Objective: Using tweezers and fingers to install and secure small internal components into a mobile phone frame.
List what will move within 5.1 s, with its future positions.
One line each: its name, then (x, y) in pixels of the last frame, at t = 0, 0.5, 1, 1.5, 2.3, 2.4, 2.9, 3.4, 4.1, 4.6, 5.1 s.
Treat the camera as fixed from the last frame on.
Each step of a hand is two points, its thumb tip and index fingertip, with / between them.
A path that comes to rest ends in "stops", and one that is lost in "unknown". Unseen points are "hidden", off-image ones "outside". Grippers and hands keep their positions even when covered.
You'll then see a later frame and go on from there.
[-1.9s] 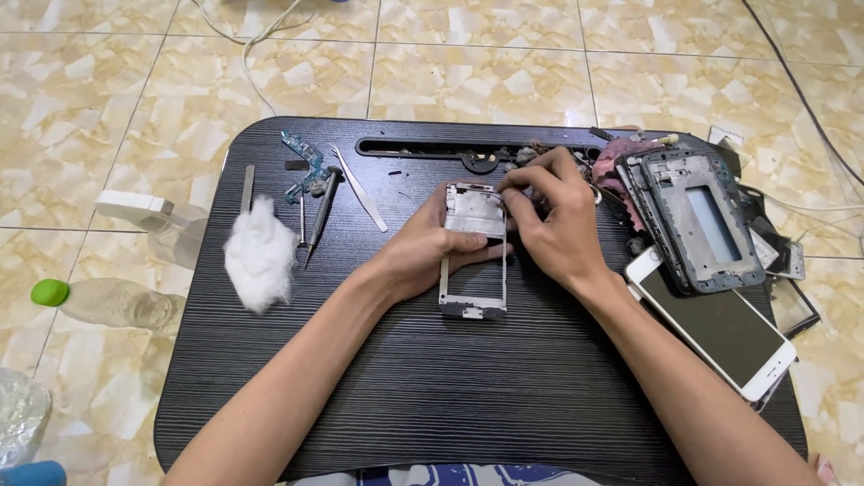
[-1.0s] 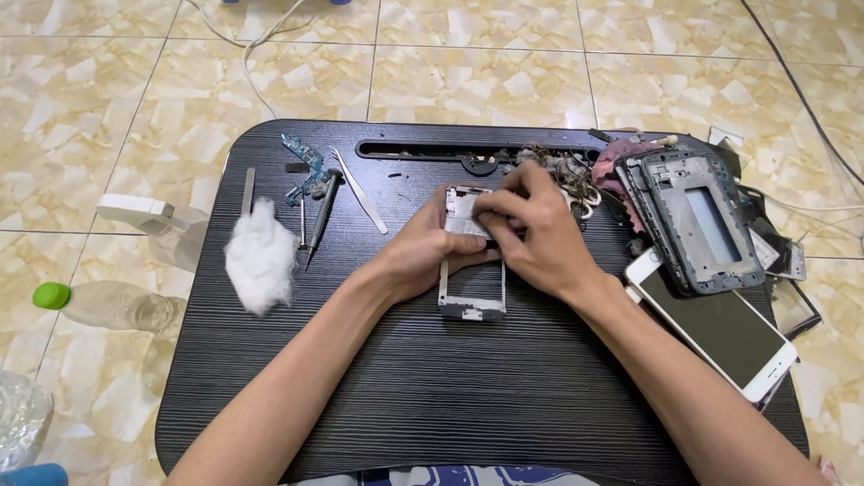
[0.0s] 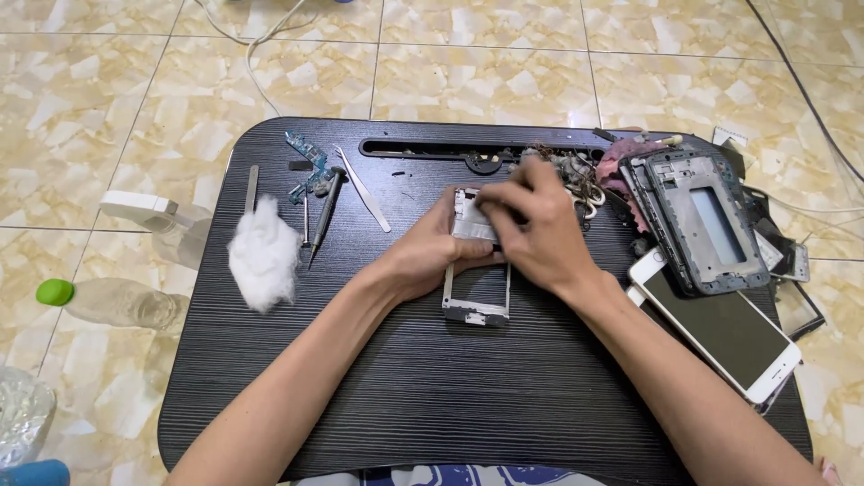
right hand: (487, 203)/(480, 201) (479, 215)/(469, 211) (481, 219)/(469, 213) (498, 206)/(486, 206) (495, 208)/(485, 208) (501, 202)/(492, 201) (492, 211)/(483, 211) (485, 218)/(471, 217) (476, 218)/(465, 221) (471, 218)/(459, 217) (480, 215)/(475, 219)

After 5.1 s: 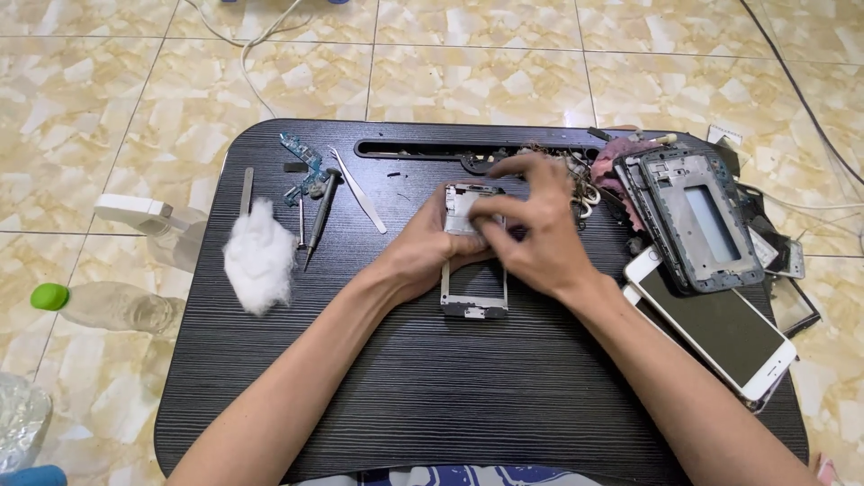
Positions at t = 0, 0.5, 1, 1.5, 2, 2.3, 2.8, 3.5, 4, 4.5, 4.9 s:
left hand: (488, 251)/(482, 194) (485, 244)/(471, 192) (483, 246)/(457, 193) (483, 245)/(456, 192) (483, 243)/(468, 196) (488, 244)/(477, 189) (495, 247)/(475, 193) (488, 245)/(480, 188) stops
right hand: (476, 214)/(471, 218) (490, 208)/(483, 209) (486, 204)/(479, 206) (478, 209)/(464, 211) (482, 207)/(469, 208) (493, 195)/(478, 200) (490, 201)/(473, 204) (486, 208)/(480, 202) (492, 207)/(488, 200) (491, 197)/(482, 194) (489, 199)/(479, 193)

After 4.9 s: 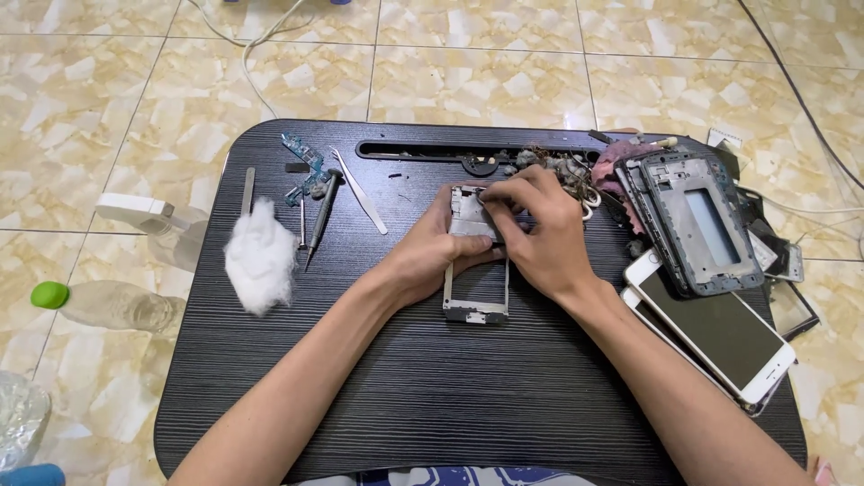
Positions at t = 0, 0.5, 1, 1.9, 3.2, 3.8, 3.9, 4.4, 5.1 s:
right hand: (490, 201)/(481, 194) (490, 213)/(484, 201) (489, 207)/(487, 197) (483, 201)/(477, 202) (473, 200)/(467, 202) (470, 209)/(463, 207) (492, 197)/(484, 200) (477, 203)/(470, 205) (483, 203)/(472, 205)

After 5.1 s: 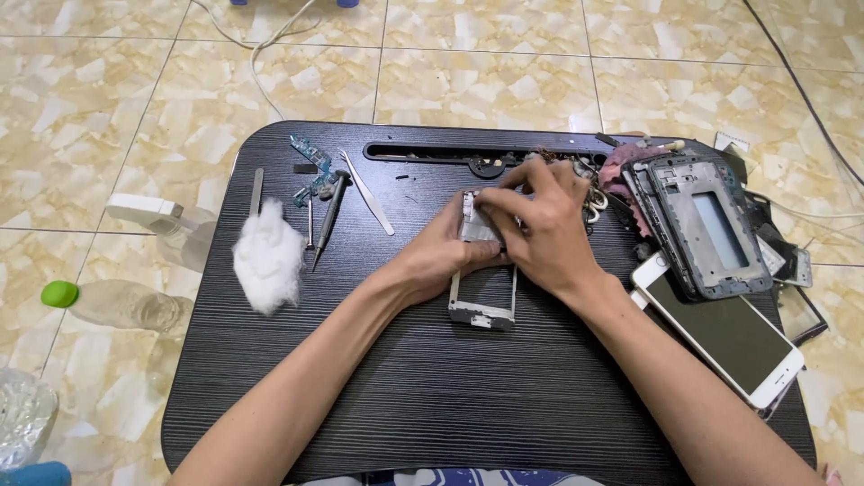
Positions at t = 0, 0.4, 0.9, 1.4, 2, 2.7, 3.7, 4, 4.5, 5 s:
right hand: (488, 202)/(478, 204) (483, 208)/(472, 208) (495, 196)/(490, 195) (491, 194)/(482, 190) (489, 200)/(479, 201) (489, 197)/(481, 199) (492, 197)/(481, 194) (491, 197)/(482, 197) (489, 201)/(481, 202) (495, 194)/(487, 188)

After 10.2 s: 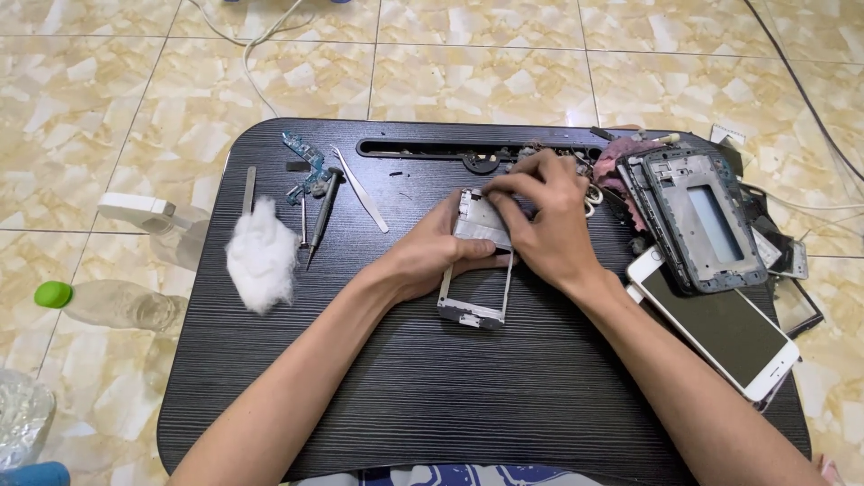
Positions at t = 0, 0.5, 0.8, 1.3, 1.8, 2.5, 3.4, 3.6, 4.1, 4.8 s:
silver phone mid-frame: (479, 259) (479, 260) (478, 262) (482, 256) (490, 252) (494, 244) (490, 253) stops
left hand: (493, 254)/(490, 200) (492, 252)/(491, 204) (497, 255)/(493, 204) (498, 249)/(490, 200) (446, 184)/(484, 177) (444, 179)/(495, 165) (464, 187)/(491, 182) (479, 171)/(509, 171) (481, 175)/(510, 171) (481, 175)/(499, 179)
right hand: (493, 194)/(485, 191) (485, 199)/(478, 198) (486, 198)/(477, 194) (499, 190)/(490, 186) (484, 198)/(480, 191) (475, 200)/(467, 191) (471, 201)/(459, 197) (466, 209)/(455, 202) stops

